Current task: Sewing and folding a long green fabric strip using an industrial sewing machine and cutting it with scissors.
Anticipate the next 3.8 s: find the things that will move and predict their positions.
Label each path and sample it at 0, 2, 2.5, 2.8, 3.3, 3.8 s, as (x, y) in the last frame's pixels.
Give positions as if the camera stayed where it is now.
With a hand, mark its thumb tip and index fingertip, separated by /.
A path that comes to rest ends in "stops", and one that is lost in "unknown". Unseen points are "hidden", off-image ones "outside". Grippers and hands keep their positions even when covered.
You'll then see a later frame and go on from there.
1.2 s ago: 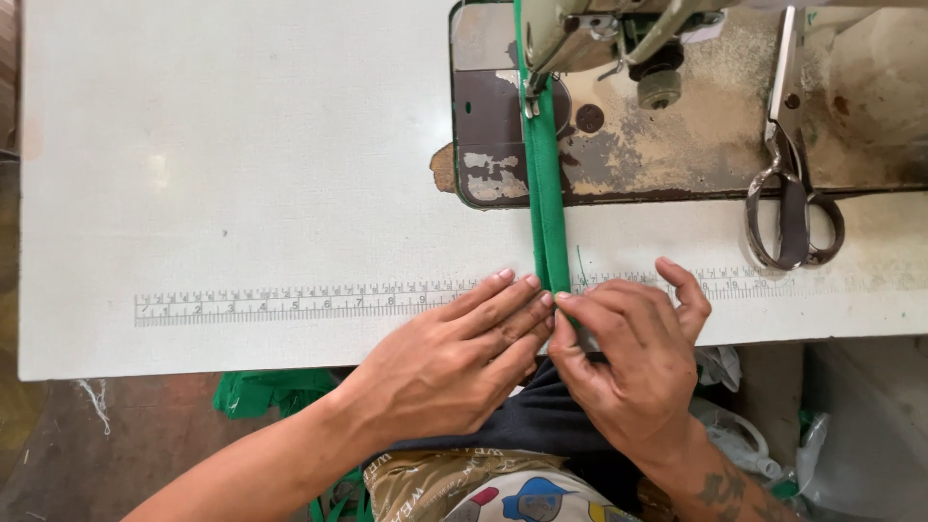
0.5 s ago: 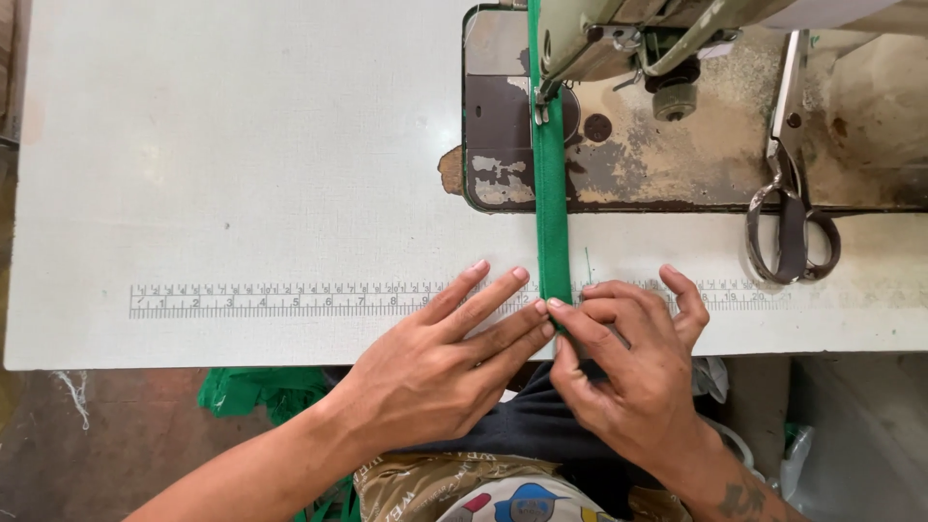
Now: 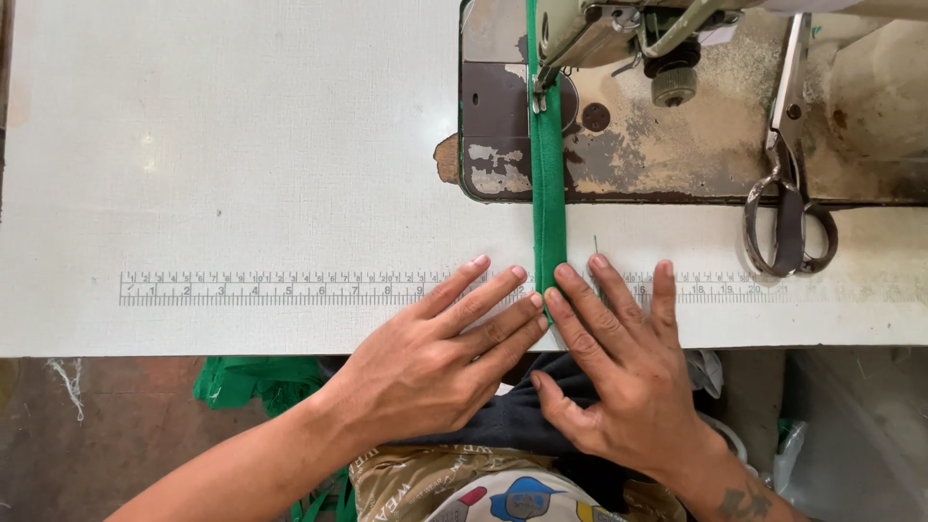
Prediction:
long green fabric strip: (548, 188) outside outside outside outside outside
right hand: (536, 369)/(546, 295) (536, 217)/(537, 135) (553, 156)/(549, 134) (551, 152)/(545, 140) (539, 177)/(542, 136) (540, 181)/(549, 122)

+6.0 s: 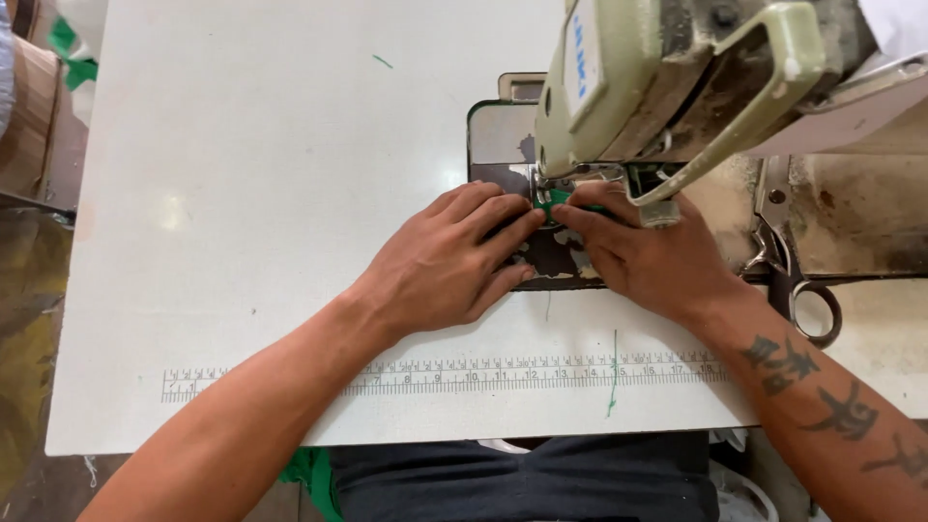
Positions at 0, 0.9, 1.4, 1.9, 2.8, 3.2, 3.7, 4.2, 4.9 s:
long green fabric strip: (554, 203) (563, 198) (574, 191) (557, 184) (552, 224) (492, 415) outside (541, 289) (506, 366)
left hand: (535, 270)/(539, 212) (535, 267)/(512, 215) (530, 257)/(507, 218) (524, 261)/(519, 226) (641, 262)/(656, 192) (600, 471)/(596, 466) outside (613, 350)/(627, 308) (544, 446)/(545, 442)
right hand: (587, 230)/(560, 207) (590, 226)/(554, 204) (601, 227)/(561, 189) (605, 221)/(576, 192) (486, 467)/(508, 413) (698, 388)/(684, 368) (640, 303)/(646, 293) (524, 488)/(527, 472) (580, 203)/(635, 170)

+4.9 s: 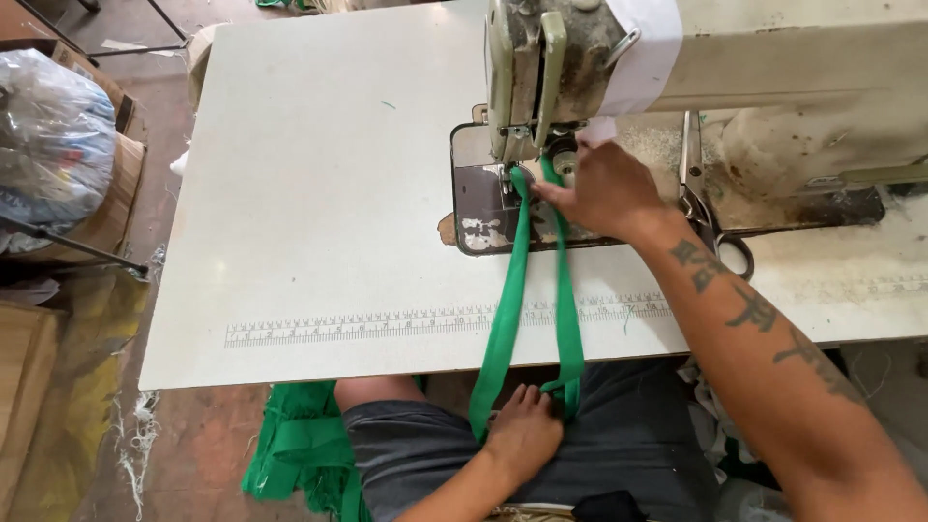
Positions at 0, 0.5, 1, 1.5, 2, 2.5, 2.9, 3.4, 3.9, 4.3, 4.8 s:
long green fabric strip: (500, 341) (529, 253) (517, 330) (523, 237) (522, 238) (523, 254) (534, 270) (535, 313) (526, 267) (527, 254) (528, 247)
left hand: (547, 429)/(549, 427) (529, 326)/(570, 297) (516, 264)/(525, 261) (521, 282)/(520, 276) (514, 259)/(511, 231) (515, 267)/(504, 246) (511, 269)/(516, 250) (526, 349)/(546, 290) (523, 340)/(530, 296) (525, 341)/(534, 279) (526, 334)/(534, 277)
right hand: (537, 187)/(581, 164) (530, 450)/(535, 446) (551, 370)/(542, 343) (527, 242)/(520, 203) (525, 242)/(515, 198) (522, 245)/(511, 201) (528, 414)/(538, 383) (526, 494)/(554, 488) (532, 335)/(516, 265) (533, 321)/(520, 259) (535, 312)/(523, 257)

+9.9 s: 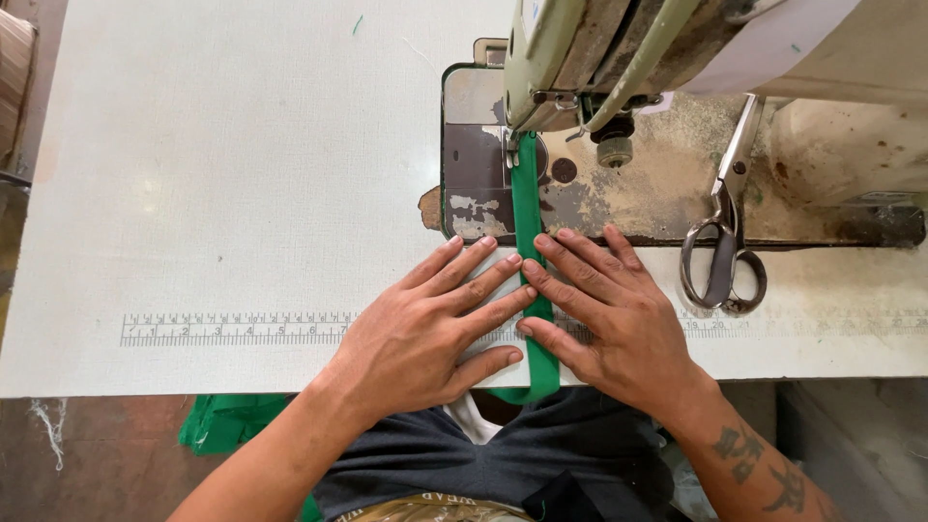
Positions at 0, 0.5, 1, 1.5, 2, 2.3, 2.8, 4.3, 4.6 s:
long green fabric strip: (529, 251) (529, 250) (529, 249) (528, 250) (528, 249) (527, 250) (529, 249) (539, 209) (542, 206)
left hand: (522, 357)/(537, 287) (522, 355)/(535, 284) (522, 356)/(535, 283) (523, 354)/(535, 282) (522, 354)/(535, 282) (522, 354)/(534, 282) (518, 330)/(537, 276) unknown
right hand: (527, 324)/(526, 262) (526, 324)/(526, 261) (526, 323)/(526, 260) (526, 322)/(525, 260) (525, 322)/(525, 260) (528, 321)/(525, 260) (530, 328)/(527, 266) (533, 230)/(525, 168) (541, 236)/(571, 155)

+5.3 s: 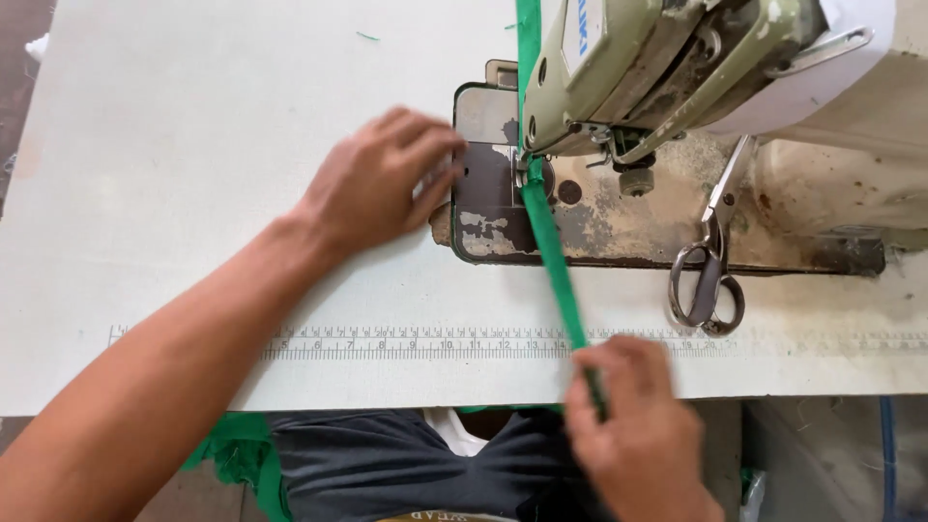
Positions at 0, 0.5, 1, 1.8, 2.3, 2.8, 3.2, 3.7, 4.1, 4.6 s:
long green fabric strip: (551, 254) (538, 244) (536, 236) (536, 257) (549, 305) (546, 295) (542, 273) (542, 263) stops
left hand: (458, 165)/(469, 141) (524, 285)/(538, 231) (531, 271)/(533, 219) (528, 278)/(537, 226) (517, 286)/(549, 256) (529, 365)/(552, 311) (528, 357)/(548, 300) stops
right hand: (575, 379)/(583, 361) (541, 254)/(536, 196) (533, 256)/(534, 194) (550, 307)/(562, 259) (556, 491)/outside (539, 369)/(547, 277) (533, 354)/(540, 271) (535, 340)/(540, 269) stops

